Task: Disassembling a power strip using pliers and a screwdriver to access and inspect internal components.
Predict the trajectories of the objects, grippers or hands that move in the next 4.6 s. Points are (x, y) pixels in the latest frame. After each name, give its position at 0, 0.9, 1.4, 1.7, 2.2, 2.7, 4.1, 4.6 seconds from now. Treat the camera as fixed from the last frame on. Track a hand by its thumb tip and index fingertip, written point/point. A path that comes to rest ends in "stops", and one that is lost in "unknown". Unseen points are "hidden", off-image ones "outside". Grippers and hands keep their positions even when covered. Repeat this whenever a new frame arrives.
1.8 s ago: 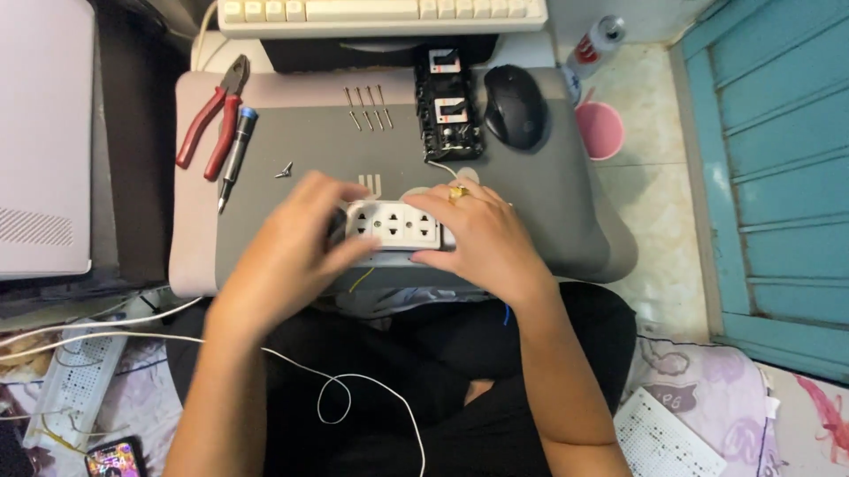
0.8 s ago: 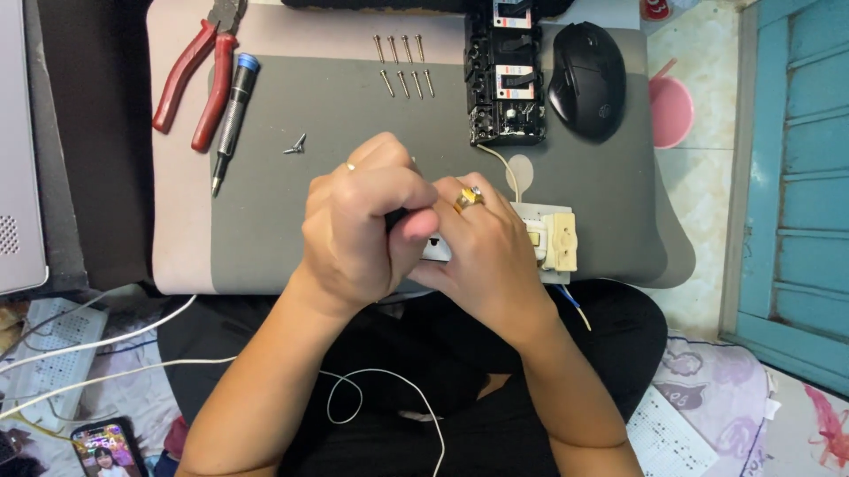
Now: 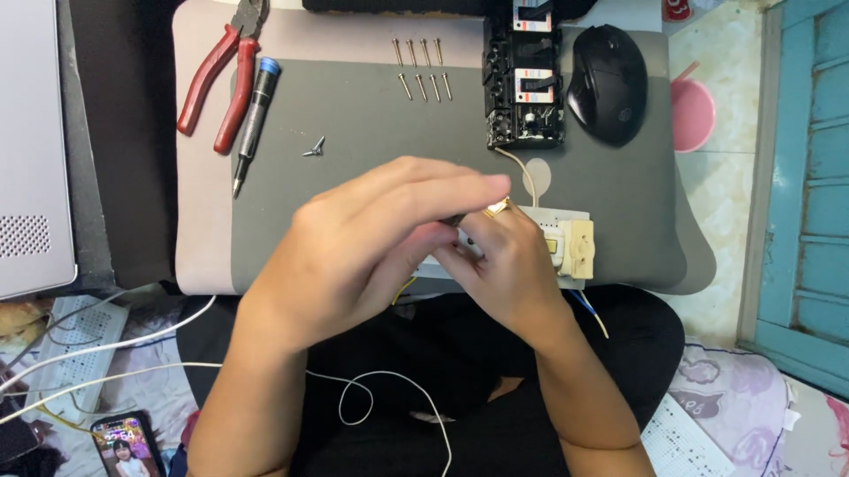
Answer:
grey power strip base with switch and wires: (491, 248) (495, 248) (492, 248) (494, 248) (494, 248) (493, 249) (492, 286) (492, 286)
white three-outlet socket cover: (454, 244) (461, 244) (452, 245) (454, 242) (456, 241) (456, 244) (477, 334) (477, 334)
black screwdriver: (451, 220) (445, 219) (456, 227) (458, 218) (460, 210) (443, 216) (275, 191) (255, 177)
left hand: (440, 212)/(495, 187) (470, 226)/(449, 193) (463, 230)/(467, 205) (466, 221)/(463, 196) (440, 213)/(466, 188) (458, 222)/(457, 176) (299, 180)/(204, 143) (282, 166)/(175, 109)
right hand: (445, 234)/(474, 248) (428, 241)/(452, 234) (433, 253)/(442, 215) (434, 244)/(444, 225) (425, 252)/(446, 204) (433, 243)/(456, 237) (463, 222)/(454, 226) (474, 233)/(467, 243)

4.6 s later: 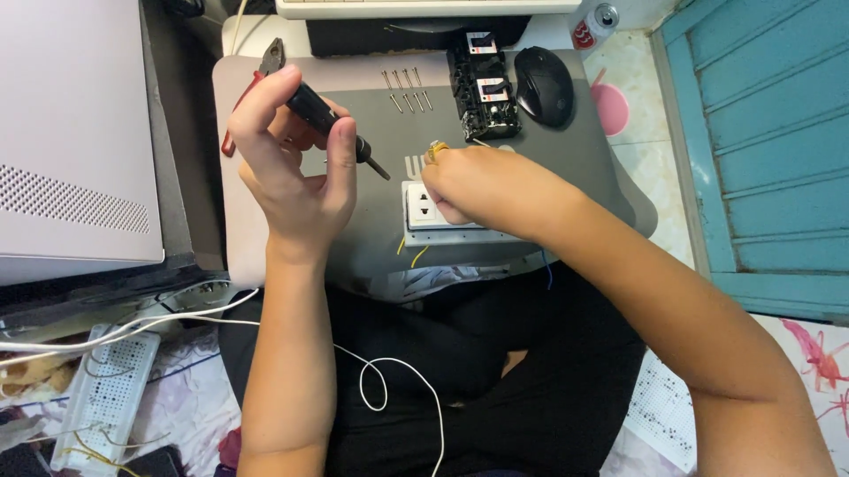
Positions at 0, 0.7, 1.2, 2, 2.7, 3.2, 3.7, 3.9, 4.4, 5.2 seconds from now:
black screwdriver: (332, 126) (320, 118) (422, 166) (486, 186) hidden hidden hidden hidden hidden (342, 157)
left hand: (345, 121)/(290, 79) (328, 110)/(274, 70) (439, 173)/(420, 128) (473, 202)/(507, 195) (479, 203)/(490, 201) (475, 202)/(495, 201) (481, 212)/(474, 198) (485, 206)/(477, 200) (487, 210)/(481, 198) (351, 159)/(288, 151)
right hand: (466, 197)/(462, 205) (460, 199)/(463, 206) (451, 226)/(450, 212) (463, 188)/(472, 200) (453, 192)/(461, 201) (457, 200)/(473, 198) (466, 208)/(471, 208) (472, 205)/(477, 202) (471, 203)/(465, 200) (464, 205)/(463, 209)

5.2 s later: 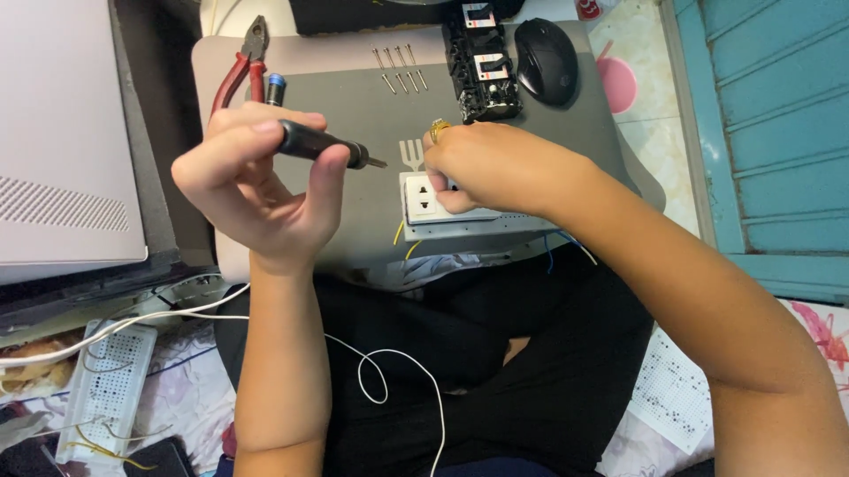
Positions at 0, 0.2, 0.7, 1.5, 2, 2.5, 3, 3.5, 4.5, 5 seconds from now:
black screwdriver: (325, 146) (305, 138) (296, 131) (298, 128) (185, 130) (189, 128) (231, 126) (232, 123) (255, 118) (437, 144)
short silver screw: hidden hidden hidden (439, 168) hidden hidden hidden hidden (369, 61) (369, 61)
left hand: (335, 149)/(265, 141) (319, 135)/(245, 128) (301, 124)/(237, 112) (303, 118)/(234, 110) (164, 132)/(91, 150) (180, 129)/(105, 137) (228, 124)/(151, 126) (230, 115)/(155, 121) (259, 113)/(185, 111) (447, 155)/(418, 126)
right hand: (463, 192)/(462, 196) (452, 187)/(466, 186) (469, 188)/(472, 182) (457, 175)/(446, 169) (330, 122)/(313, 126) (314, 123)/(320, 125) (365, 70)/(352, 72) (363, 86)/(386, 68) (378, 66)/(377, 42) (471, 205)/(471, 163)

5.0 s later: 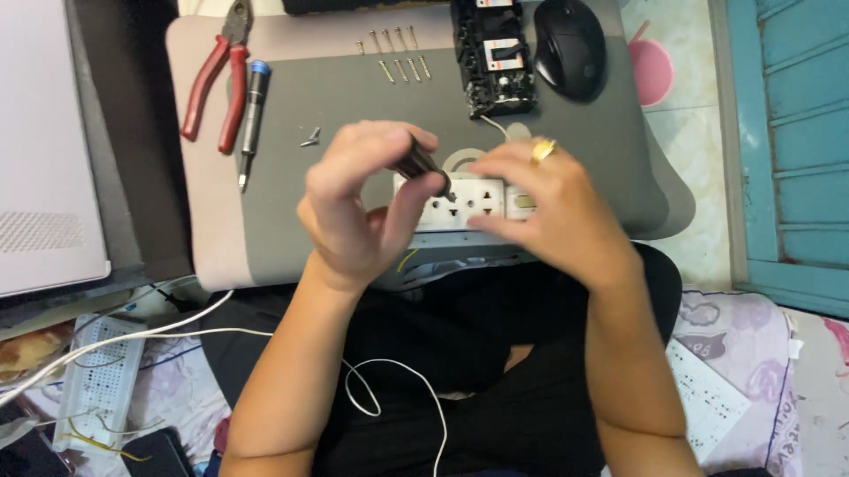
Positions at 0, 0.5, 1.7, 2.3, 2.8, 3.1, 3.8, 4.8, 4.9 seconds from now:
grey power strip base with switch and wires: (484, 212) (497, 210) (493, 209) (492, 212) (496, 208) (499, 206) (503, 215) stops
white three-outlet socket cover: (452, 204) (481, 208) (490, 204) (486, 215) (483, 208) (479, 200) (483, 179) stops
black screwdriver: (419, 163) hidden (500, 188) (491, 188) (482, 188) (477, 188) (440, 179) (484, 209) (487, 208)
short silver screw: (470, 203) hidden hidden hidden hidden (482, 197) (507, 180) stops
left hand: (433, 174)/(394, 144) (493, 193)/(502, 173) (515, 206)/(498, 188) (504, 200)/(508, 172) (493, 202)/(499, 177) (486, 213)/(465, 190) (485, 198)/(470, 141) (474, 185)/(485, 180) (501, 218)/(483, 179)
right hand: (469, 217)/(470, 170) (465, 234)/(478, 185) (470, 228)/(475, 186) (468, 227)/(473, 184) (464, 222)/(472, 179) (469, 224)/(476, 165) (553, 190)/(520, 139) (514, 189)/(525, 177) (511, 194)/(523, 178)

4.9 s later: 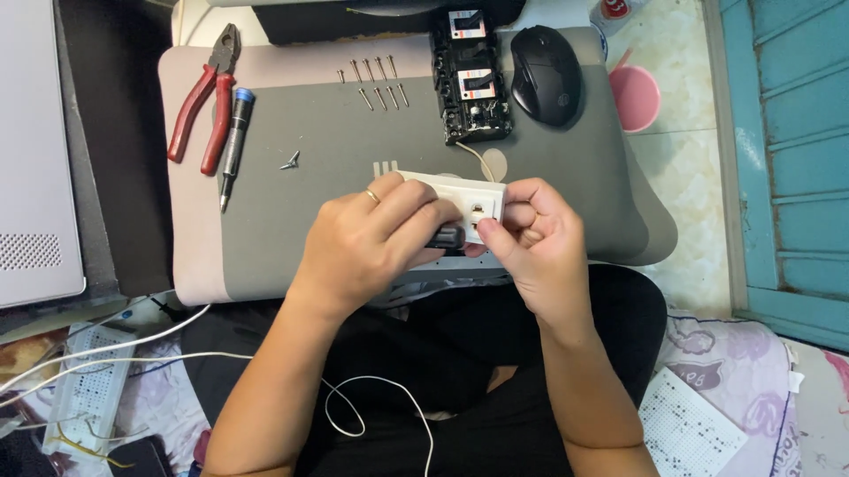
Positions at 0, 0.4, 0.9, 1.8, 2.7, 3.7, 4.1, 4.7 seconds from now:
white three-outlet socket cover: (451, 205) (486, 190) (528, 174) (608, 155) (558, 153) (557, 126) (549, 107) (549, 107)
black screwdriver: (446, 237) (311, 87) (310, 57) (302, 129) (260, 158) (275, 164) (314, 173) (374, 214)
black computer mouse: (545, 77) (545, 77) (545, 77) (545, 77) (545, 59) (552, 35) stops
short silver screw: (460, 215) hidden hidden (329, 73) stops
left hand: (455, 248)/(445, 208) (320, 110)/(305, 104) (313, 75)/(292, 74) (320, 117)/(327, 100) (279, 137)/(290, 122) (293, 142)/(302, 127) (335, 180)/(343, 165) (403, 202)/(386, 176)
right hand: (478, 221)/(492, 205) (521, 212)/(535, 191) (576, 188)/(583, 172) (643, 147)/(646, 123) (527, 94)/(592, 14) (568, 149)/(574, 105) (551, 156)/(565, 113) (414, 261)/(418, 211)

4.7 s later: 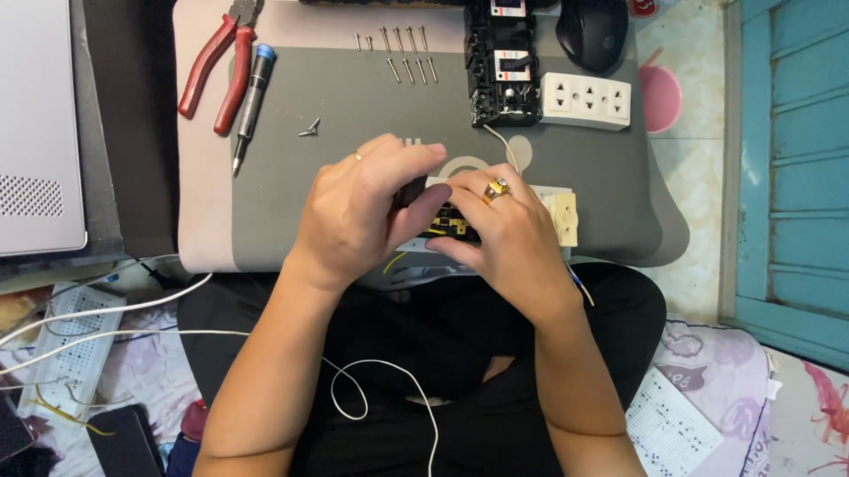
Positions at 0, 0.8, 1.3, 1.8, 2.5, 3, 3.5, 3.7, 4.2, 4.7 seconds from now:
black screwdriver: (409, 192) hidden hidden hidden hidden hidden (378, 212) (300, 183) (172, 170) (182, 168)
left hand: (439, 182)/(428, 152) (419, 228)/(433, 210) (428, 237)/(440, 205) (420, 240)/(412, 240) (416, 238)/(411, 225) (412, 231)/(420, 220) (390, 229)/(360, 215) (288, 190)/(219, 170) (119, 165)/(66, 156) (159, 161)/(97, 154)
right hand: (432, 246)/(443, 194) (428, 237)/(429, 181) (403, 232)/(413, 203) (401, 230)/(394, 202) (390, 240)/(403, 215) (397, 238)/(398, 209) (392, 236)/(402, 224) (392, 237)/(393, 231) (385, 121)/(381, 121) (378, 72)/(382, 61)

